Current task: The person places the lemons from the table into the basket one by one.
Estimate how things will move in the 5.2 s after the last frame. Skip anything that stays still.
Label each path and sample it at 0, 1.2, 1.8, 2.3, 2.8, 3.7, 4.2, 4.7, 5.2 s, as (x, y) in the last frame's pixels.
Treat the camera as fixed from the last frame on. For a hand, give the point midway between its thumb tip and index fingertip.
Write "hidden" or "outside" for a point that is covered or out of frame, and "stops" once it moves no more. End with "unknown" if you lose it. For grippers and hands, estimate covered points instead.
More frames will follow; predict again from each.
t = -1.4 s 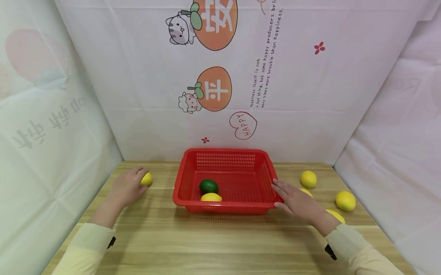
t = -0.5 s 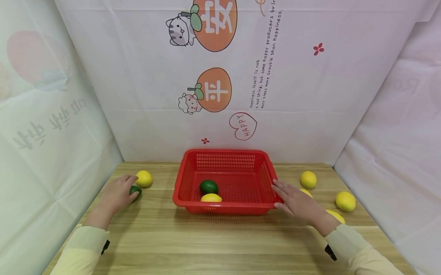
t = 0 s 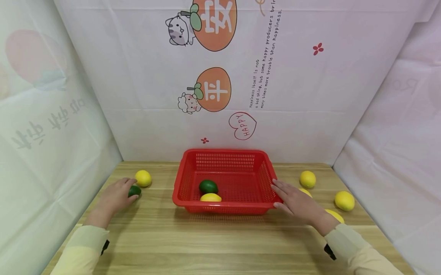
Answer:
green lemon: (134, 192) (134, 193) (135, 192) (135, 192) (135, 192) (134, 189) (140, 184) (145, 180) (150, 174)
left hand: (141, 189) (142, 193) (142, 193) (141, 193) (141, 193) (140, 190) (145, 184) (148, 180) (155, 175)

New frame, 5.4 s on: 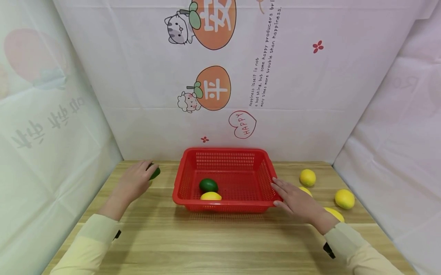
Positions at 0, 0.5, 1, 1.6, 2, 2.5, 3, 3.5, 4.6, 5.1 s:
green lemon: (153, 171) (161, 168) (172, 165) (187, 162) (192, 163) (198, 164) (206, 165) (214, 167) (222, 173) (223, 179)
left hand: (158, 173) (166, 168) (178, 165) (194, 165) (199, 166) (205, 166) (214, 167) (222, 170) (229, 177) (228, 178)

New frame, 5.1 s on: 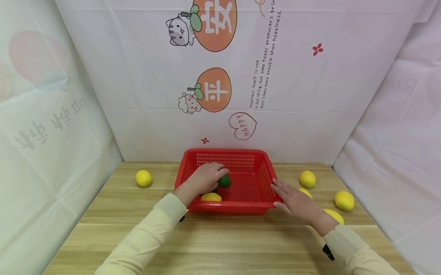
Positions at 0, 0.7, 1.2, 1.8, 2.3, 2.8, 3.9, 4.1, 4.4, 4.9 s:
green lemon: (224, 180) (250, 174) stops
left hand: (228, 179) (225, 180) (223, 177) (217, 172) (202, 163) (188, 160) (158, 162) (157, 164) (155, 166) (156, 172)

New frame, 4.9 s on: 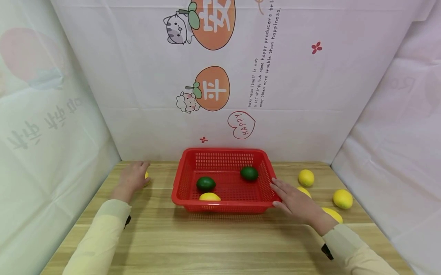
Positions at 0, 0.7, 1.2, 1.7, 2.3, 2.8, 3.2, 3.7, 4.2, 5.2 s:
yellow lemon: (143, 178) (143, 178) (143, 177) (144, 177) (143, 177) (143, 176) (144, 173) (145, 171) (146, 168) (153, 159)
left hand: (154, 172) (154, 174) (152, 176) (153, 177) (152, 177) (152, 177) (153, 175) (153, 174) (155, 172) (161, 161)

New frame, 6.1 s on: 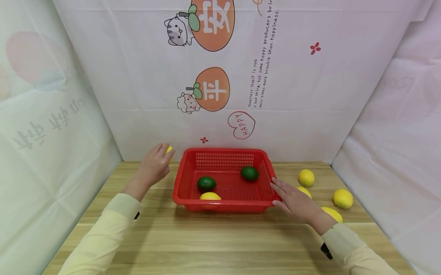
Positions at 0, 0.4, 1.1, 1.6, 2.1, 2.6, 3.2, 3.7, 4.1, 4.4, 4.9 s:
yellow lemon: (165, 154) (173, 153) (188, 156) (194, 158) (196, 160) (198, 163) (199, 164) (199, 166) (199, 168) (197, 169) (205, 171)
left hand: (175, 155) (183, 155) (198, 158) (203, 160) (205, 162) (207, 166) (208, 168) (208, 170) (207, 171) stops

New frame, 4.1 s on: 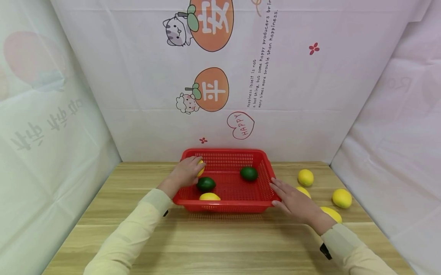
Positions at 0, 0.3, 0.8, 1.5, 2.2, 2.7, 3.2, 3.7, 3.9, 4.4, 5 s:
left hand: (206, 172) (205, 172) (203, 171) (203, 170) (198, 169) (191, 168) (188, 173) (186, 179) (186, 182) (185, 188) (184, 189)

